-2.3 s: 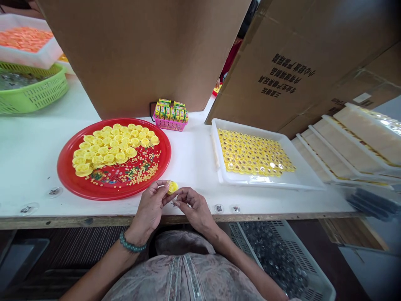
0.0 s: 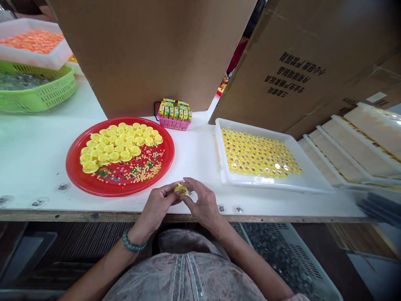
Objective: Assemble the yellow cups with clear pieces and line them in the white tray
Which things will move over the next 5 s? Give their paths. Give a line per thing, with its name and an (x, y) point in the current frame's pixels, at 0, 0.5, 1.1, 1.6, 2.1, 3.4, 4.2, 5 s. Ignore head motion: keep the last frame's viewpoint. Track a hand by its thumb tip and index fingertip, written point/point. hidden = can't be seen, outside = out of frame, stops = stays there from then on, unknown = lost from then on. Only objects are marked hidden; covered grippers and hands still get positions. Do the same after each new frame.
yellow plastic cup: (180, 190) (182, 189) (196, 191) hidden hidden hidden hidden hidden
clear plastic piece: (184, 193) (183, 188) (196, 193) hidden hidden hidden hidden hidden
yellow plastic cup: hidden hidden hidden hidden hidden (88, 165) (115, 164) (141, 165)
left hand: (184, 190)/(187, 181) (186, 190)/(182, 175) unknown
right hand: (184, 195)/(184, 178) (190, 194)/(192, 176) (191, 201)/(194, 191) (312, 159)/(309, 164) unknown

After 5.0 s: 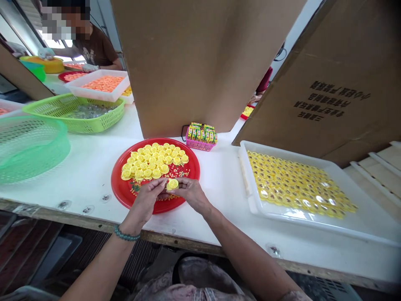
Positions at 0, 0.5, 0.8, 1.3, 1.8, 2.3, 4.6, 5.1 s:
yellow plastic cup: (172, 185) (192, 198) (207, 211) (198, 213) (198, 215) (198, 218) (249, 216) hidden
clear plastic piece: hidden (216, 217) (216, 217) (215, 218) (219, 220) (219, 225) (250, 219) hidden
left hand: (168, 182)/(169, 178) (194, 196)/(193, 192) (211, 207)/(209, 204) (203, 209)/(200, 205) (202, 211)/(200, 208) (202, 213)/(201, 210) unknown
right hand: (171, 190)/(169, 182) (218, 199)/(214, 192) (240, 240)/(236, 232) (215, 222)/(215, 221) (216, 224)/(216, 217) (219, 229)/(216, 221) (253, 218)/(246, 213) (377, 210)/(382, 214)

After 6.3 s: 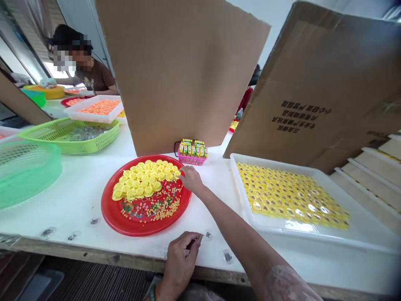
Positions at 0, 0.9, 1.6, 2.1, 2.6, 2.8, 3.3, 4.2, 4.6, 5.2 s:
yellow plastic cup: (178, 174) (178, 186) (164, 206) (188, 229) (192, 235) (192, 235) (188, 232) (187, 233) (188, 233) (191, 231)
clear plastic piece: (209, 236) (209, 236) hidden hidden (204, 236) (203, 234) (201, 231) (207, 226) (201, 232) (202, 230)
left hand: (199, 239)/(205, 238) (177, 229)/(180, 227) (159, 203)/(163, 200) (184, 222)/(187, 217) (191, 224)/(195, 225) (184, 222)/(192, 222) (185, 227)/(188, 220) (188, 229)/(189, 221) (191, 232)/(192, 223) (197, 234)/(197, 220)
right hand: (179, 176)/(179, 171) (178, 189)/(175, 183) (166, 209)/(163, 204) (201, 228)/(198, 216) (208, 240)/(206, 239) (211, 237)/(206, 238) (200, 233)/(202, 228) (209, 227)/(205, 222) (199, 236)/(199, 223) (197, 235)/(197, 221)

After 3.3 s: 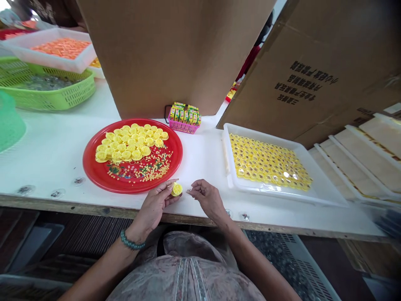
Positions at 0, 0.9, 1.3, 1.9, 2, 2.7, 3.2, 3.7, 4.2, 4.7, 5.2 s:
yellow plastic cup: (177, 190) (175, 190) (176, 190) (180, 189) (181, 187) (184, 190) (184, 191) (186, 189) (185, 192) (184, 195) (194, 196)
left hand: (174, 186)/(177, 181) (176, 187)/(177, 181) (179, 189)/(181, 183) (185, 191)/(185, 180) (186, 190)/(187, 180) (190, 192)/(191, 187) (191, 194)/(189, 188) (191, 192)/(189, 187) (193, 193)/(191, 190) (193, 197)/(187, 185) (201, 201)/(192, 183)
right hand: (188, 191)/(190, 187) (197, 185)/(193, 181) (187, 193)/(187, 182) (185, 192)/(186, 181) (184, 197)/(184, 184) (190, 198)/(184, 185) (190, 200)/(188, 185) (193, 197)/(192, 185) (191, 199)/(187, 190) (191, 203)/(185, 193) (193, 197)/(191, 195)

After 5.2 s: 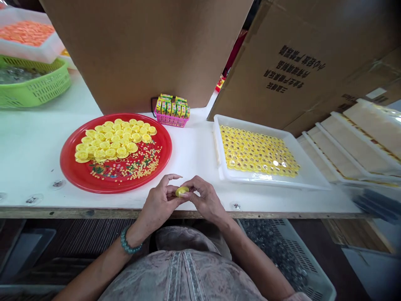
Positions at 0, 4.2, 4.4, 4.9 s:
right hand: (181, 192)/(179, 190) (233, 164)/(231, 163) (233, 162)/(231, 161) (309, 170)/(303, 165)

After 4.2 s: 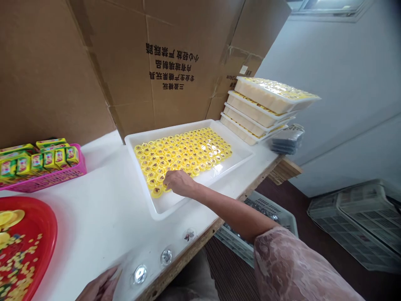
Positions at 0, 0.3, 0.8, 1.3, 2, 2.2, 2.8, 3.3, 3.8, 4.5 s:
right hand: (168, 187)/(166, 187) (166, 186)/(164, 185) (235, 150)/(229, 147) (228, 146)/(224, 144) outside outside outside outside (46, 300)/(38, 292) (134, 264)/(125, 267)

